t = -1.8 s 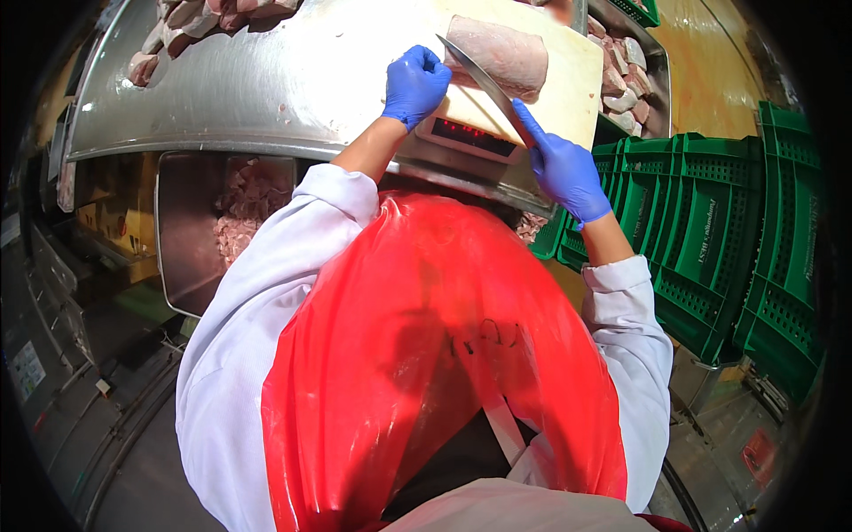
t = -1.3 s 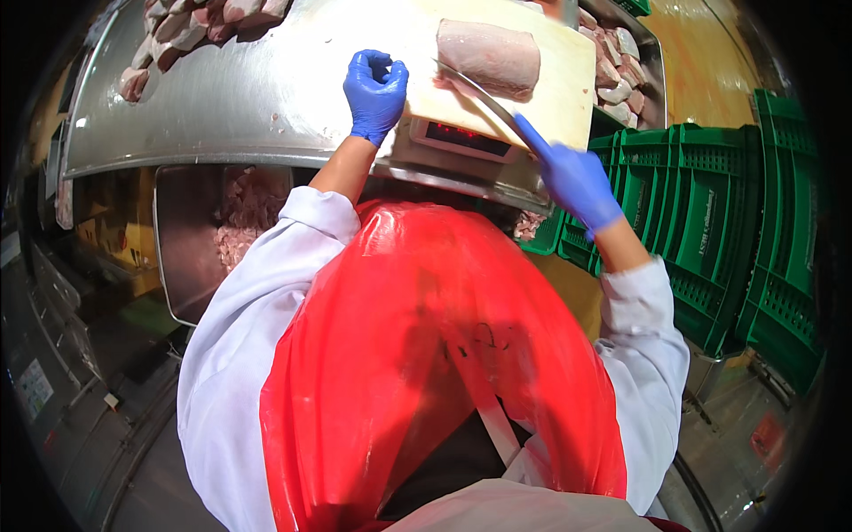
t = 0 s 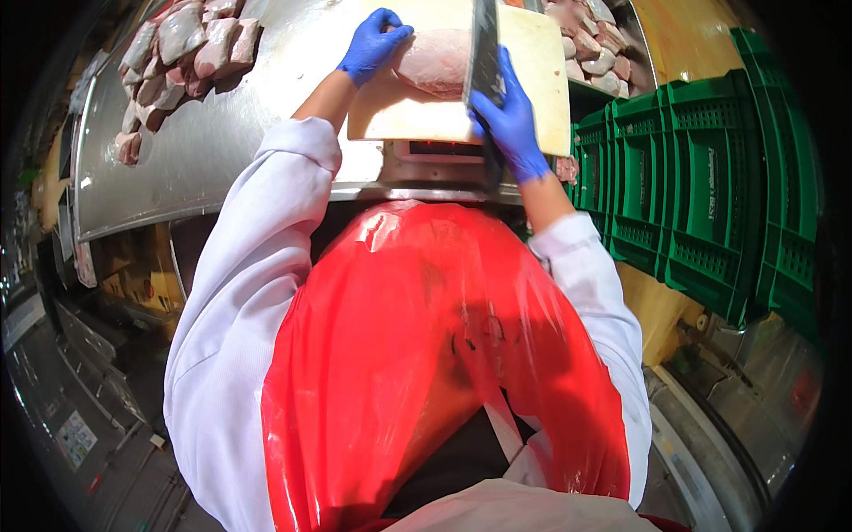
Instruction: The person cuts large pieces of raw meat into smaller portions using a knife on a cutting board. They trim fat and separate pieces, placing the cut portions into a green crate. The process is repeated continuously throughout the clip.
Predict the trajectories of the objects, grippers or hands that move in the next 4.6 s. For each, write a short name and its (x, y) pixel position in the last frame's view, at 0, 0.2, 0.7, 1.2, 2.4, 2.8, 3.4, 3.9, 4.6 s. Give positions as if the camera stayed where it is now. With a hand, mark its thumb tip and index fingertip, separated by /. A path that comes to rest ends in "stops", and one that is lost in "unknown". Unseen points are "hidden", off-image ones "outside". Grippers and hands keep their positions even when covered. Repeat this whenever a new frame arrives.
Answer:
large knife with black handle: (485, 66) (492, 43) (462, 94) (547, 141) (440, 106) (441, 81) (610, 214) (613, 227) (514, 77)
pink pork loin piece: (437, 63) (457, 60) (466, 65) (462, 65) (467, 66) (473, 73) (473, 73) (462, 77) (465, 77)
thin meat trimming: hidden hidden hidden hidden (417, 98) (392, 89) hidden hidden hidden
left hand: (408, 31)/(401, 31) (429, 58)/(426, 61) (338, 59)/(338, 72) (443, 113)/(445, 107) (406, 104)/(412, 90) (376, 95)/(377, 80) outside (469, 88)/(508, 76) (431, 82)/(424, 79)
right hand: (472, 96)/(501, 51) (483, 57)/(504, 19) (507, 142)/(486, 102) (560, 200)/(568, 156) (483, 171)/(459, 120) (482, 160)/(466, 101) (585, 236)/(631, 218) (587, 250)/(627, 233) (503, 100)/(534, 61)

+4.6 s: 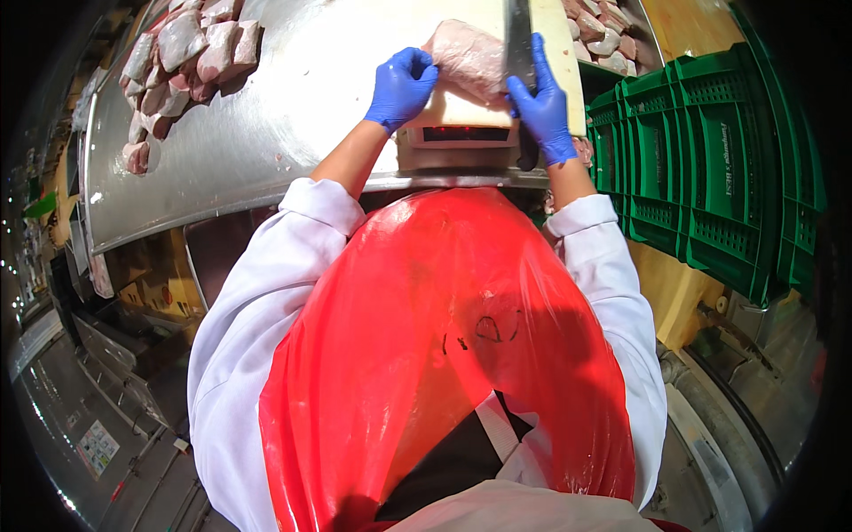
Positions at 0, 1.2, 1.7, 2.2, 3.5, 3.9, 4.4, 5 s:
large knife with black handle: (518, 56) (460, 122) (427, 31) (526, 146) (532, 116) (444, 36) (475, 70) (578, 178)
pink pork loin piece: (469, 60) (472, 59) (472, 59) (472, 59) (484, 50) (494, 43) (492, 46) (493, 58)
thin meat trimming: hidden hidden hidden hidden hidden (446, 61) (446, 66) (538, 85)
left hand: (434, 68)/(427, 66) (400, 53)/(393, 57) (410, 65)/(412, 57) outside (460, 68)/(445, 62) (446, 63)/(434, 63) (422, 66)/(416, 64) (455, 102)/(454, 94)
right hand: (510, 80)/(537, 39) (492, 213)/(478, 152) (434, 96)/(445, 45) (505, 195)/(547, 149) (536, 180)/(551, 126) (465, 96)/(466, 46) (502, 141)/(494, 78) (580, 236)/(597, 192)

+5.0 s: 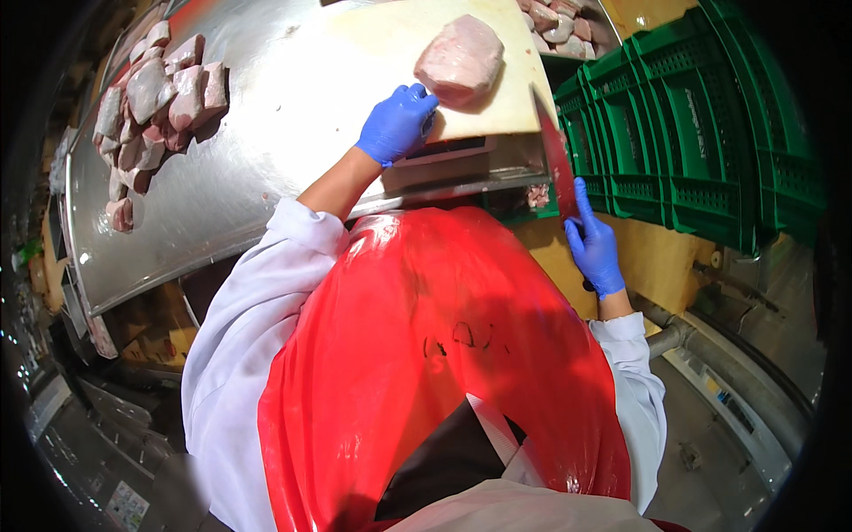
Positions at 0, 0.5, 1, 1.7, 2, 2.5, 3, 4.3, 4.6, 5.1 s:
large knife with black handle: (559, 170) (605, 190) (600, 191) (593, 142) (577, 137) (546, 118) (582, 129) (381, 29) (391, 66) (509, 125)
pink pork loin piece: (461, 60) (461, 60) (458, 71) outside hidden hidden hidden hidden hidden hidden
pork loin piece with white fat cap: (149, 89) (149, 89) (149, 89) (149, 89) (151, 76) (149, 79) (292, 36) (443, 65) stops
thin meat trimming: (507, 88) (579, 102) hidden hidden hidden hidden hidden hidden hidden hidden
left hand: (431, 117)/(429, 109) (555, 85)/(573, 66) (440, 72)/(466, 43) outside (203, 50)/(182, 58) (166, 81)/(132, 100) (313, 67)/(300, 24) (357, 82)/(349, 85) (405, 110)/(401, 106) (414, 102)/(405, 80)
right hand: (570, 225)/(579, 181) (589, 227)/(620, 197) (588, 226)/(615, 195) (579, 174)/(608, 142) (562, 180)/(592, 147) (537, 167)/(566, 121) (570, 175)/(599, 135) (412, 62)/(394, 18) (444, 105)/(407, 63) (555, 183)/(534, 131)

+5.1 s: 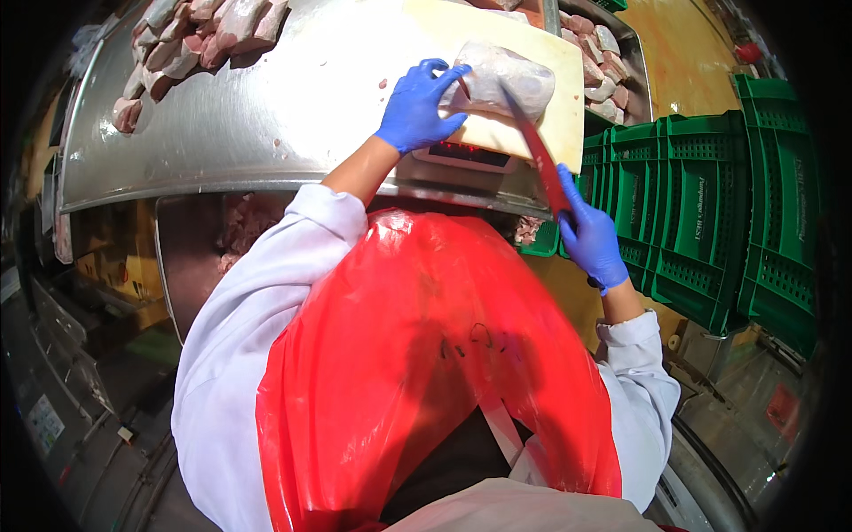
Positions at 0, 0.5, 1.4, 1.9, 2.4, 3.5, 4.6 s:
large knife with black handle: (539, 153) (440, 64) (615, 216) (579, 146) (549, 50) (476, 52) (560, 87)
pork loin piece with white fat cap: (503, 78) (503, 77) (525, 90) (488, 77) (503, 97) (522, 101) (514, 80)
strip of white fat: hidden (443, 105) (536, 92) hidden hidden hidden hidden
left hand: (462, 102)/(463, 79) (445, 108)/(444, 95) (535, 101)/(534, 87) (463, 33)/(472, 30) (481, 134)/(479, 123) (453, 110)/(456, 102) (439, 61)/(447, 56)
right hand: (563, 218)/(561, 165) (481, 117)/(461, 73) (589, 245)/(624, 226) (553, 172)/(566, 154) (542, 59)/(549, 50) (488, 128)/(491, 81) (546, 103)/(577, 72)

